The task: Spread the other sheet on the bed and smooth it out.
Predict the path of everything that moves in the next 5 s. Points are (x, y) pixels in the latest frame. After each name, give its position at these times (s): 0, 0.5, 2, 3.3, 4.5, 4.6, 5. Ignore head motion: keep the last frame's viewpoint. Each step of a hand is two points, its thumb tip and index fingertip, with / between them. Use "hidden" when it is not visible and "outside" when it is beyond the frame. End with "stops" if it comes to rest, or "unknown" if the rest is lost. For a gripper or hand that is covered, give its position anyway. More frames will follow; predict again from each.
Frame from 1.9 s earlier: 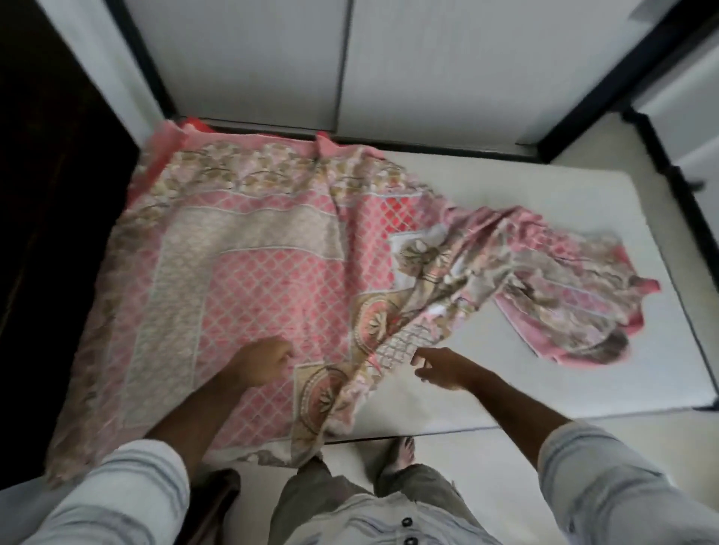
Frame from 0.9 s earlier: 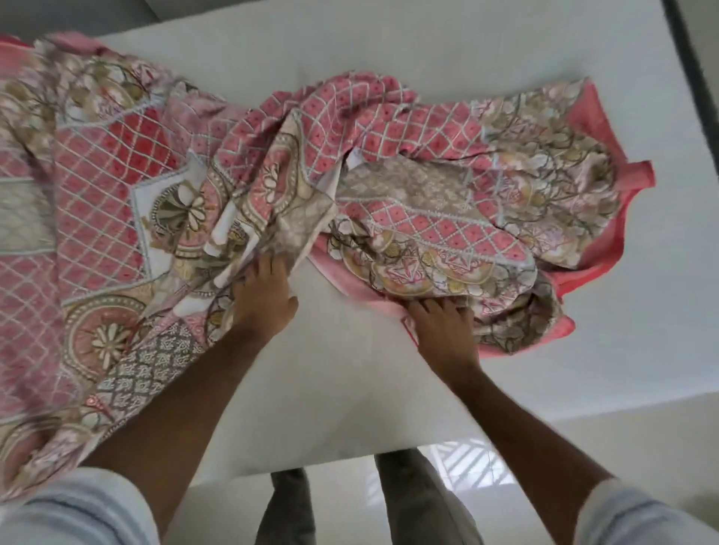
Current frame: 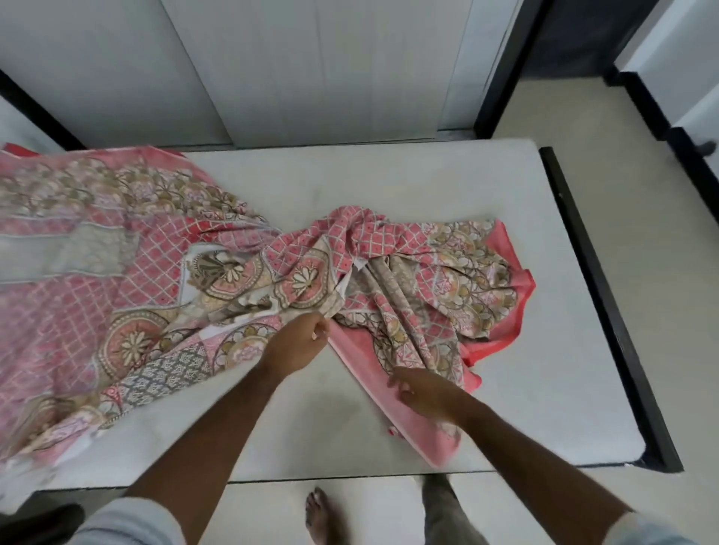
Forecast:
pink patterned bedsheet: (225, 287) (226, 299) (245, 291) (311, 288) (395, 314) stops
left hand: (324, 335)/(326, 331) (339, 306)/(328, 290) (354, 234)/(346, 246) (413, 433)/(413, 424) outside outside outside
right hand: (402, 392)/(390, 384) (439, 356)/(428, 350) (667, 241)/(653, 254) outside/(698, 391) outside outside outside

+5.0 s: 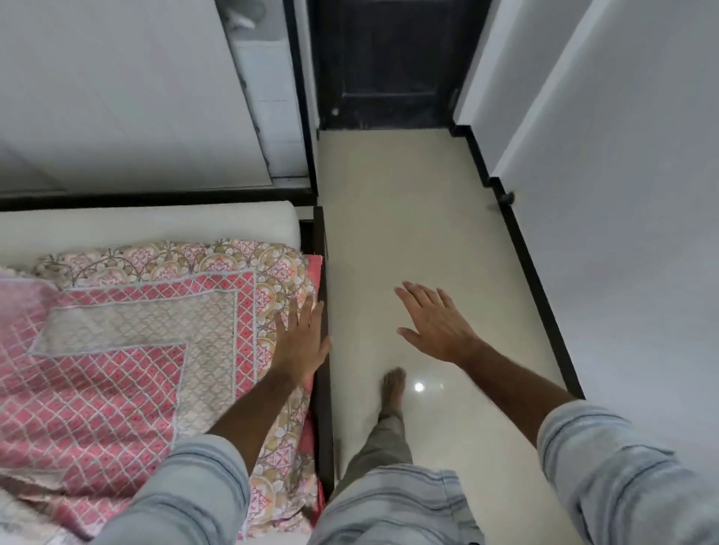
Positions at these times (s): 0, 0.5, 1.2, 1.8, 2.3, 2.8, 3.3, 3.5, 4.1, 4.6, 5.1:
pink patterned bedsheet: (140, 388) (140, 388) (140, 388) (140, 388) (140, 388) (140, 388) (55, 390) (45, 407) (60, 403) (45, 368) (74, 302)
left hand: (327, 338)/(315, 305) (264, 258)/(237, 248) (223, 188)/(198, 200) (102, 198)/(77, 210) (56, 226)/(57, 240) (117, 240)/(106, 263) (107, 273)/(106, 273) (83, 300)/(64, 318) (112, 303)/(115, 308) (107, 277)/(96, 279) (142, 203)/(149, 209)
right hand: (400, 329)/(401, 287) (323, 206)/(308, 192) (214, 119)/(184, 112) (64, 138)/(37, 143) outside (36, 246)/(48, 256) (6, 276)/(4, 277) outside (61, 301)/(57, 309) (53, 277)/(54, 276) (90, 197)/(98, 200)

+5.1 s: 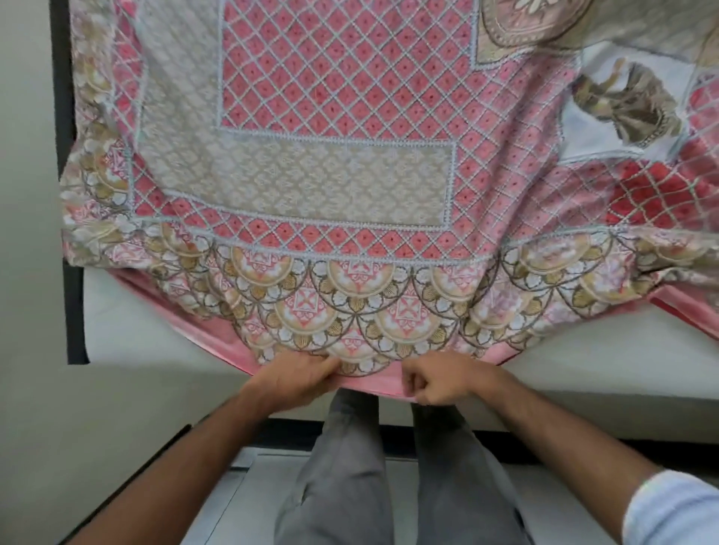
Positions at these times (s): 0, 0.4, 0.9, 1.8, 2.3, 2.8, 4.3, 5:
pink patterned bedsheet: (393, 157) (337, 180) (246, 195) (267, 207) (542, 156) (568, 179) outside outside
left hand: (335, 384)/(328, 372) (178, 312)/(161, 304) (129, 263)/(103, 270) (109, 377)/(86, 366) (421, 365)/(447, 335) (531, 368)/(549, 339) outside outside
right hand: (422, 401)/(412, 395) (294, 322)/(280, 323) (185, 329)/(170, 307) (262, 332)/(252, 331) (605, 407)/(610, 386) (651, 327)/(665, 299) outside outside

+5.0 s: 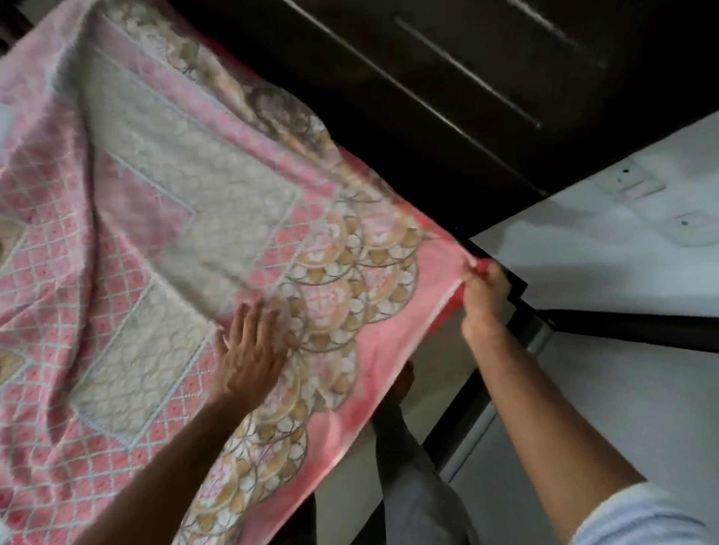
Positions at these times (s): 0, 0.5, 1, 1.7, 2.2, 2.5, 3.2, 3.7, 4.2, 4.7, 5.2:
pink patterned bedsheet: (185, 275) (219, 225) (222, 208) (38, 353) stops
left hand: (287, 341)/(272, 315) (355, 276)/(340, 236) (349, 278)/(336, 237) (136, 378)/(115, 336) outside outside unknown
right hand: (455, 267)/(463, 270) (458, 233)/(450, 242) (494, 232)/(506, 233) (231, 313)/(203, 285) outside outside outside unknown

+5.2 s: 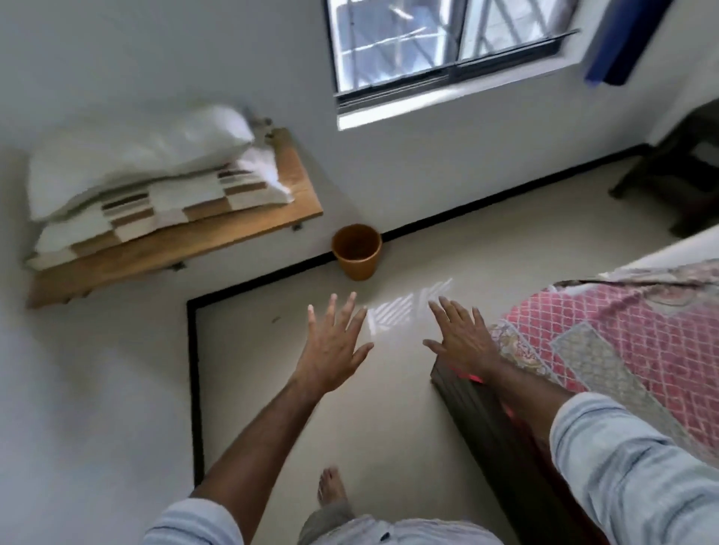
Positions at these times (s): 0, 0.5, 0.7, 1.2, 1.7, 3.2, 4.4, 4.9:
pink patterned bedsheet: (629, 348) (629, 348) (629, 348) (629, 348) (629, 348) outside outside outside
left hand: (370, 346)/(360, 312) (436, 224)/(446, 205) (474, 186)/(484, 178) (593, 145)/(610, 139) (712, 133)/outside outside (695, 234)/(698, 252) (680, 235)/(678, 254)
right hand: (425, 339)/(434, 302) (465, 264)/(490, 245) (508, 238)/(536, 227) (616, 195)/(647, 190) (717, 176)/outside outside (635, 228)/(634, 227) (631, 266)/(631, 260)

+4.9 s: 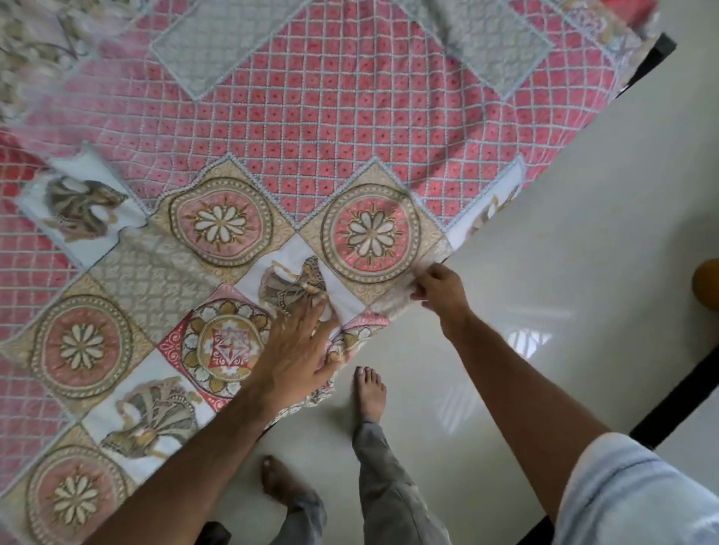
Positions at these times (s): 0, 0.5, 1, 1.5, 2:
pink patterned bedsheet: (242, 214) (144, 292) (23, 380) outside outside
left hand: (340, 357)/(332, 326) (265, 439)/(267, 380) outside outside outside
right hand: (414, 271)/(418, 282) (319, 329)/(322, 328) outside/(155, 533) outside outside

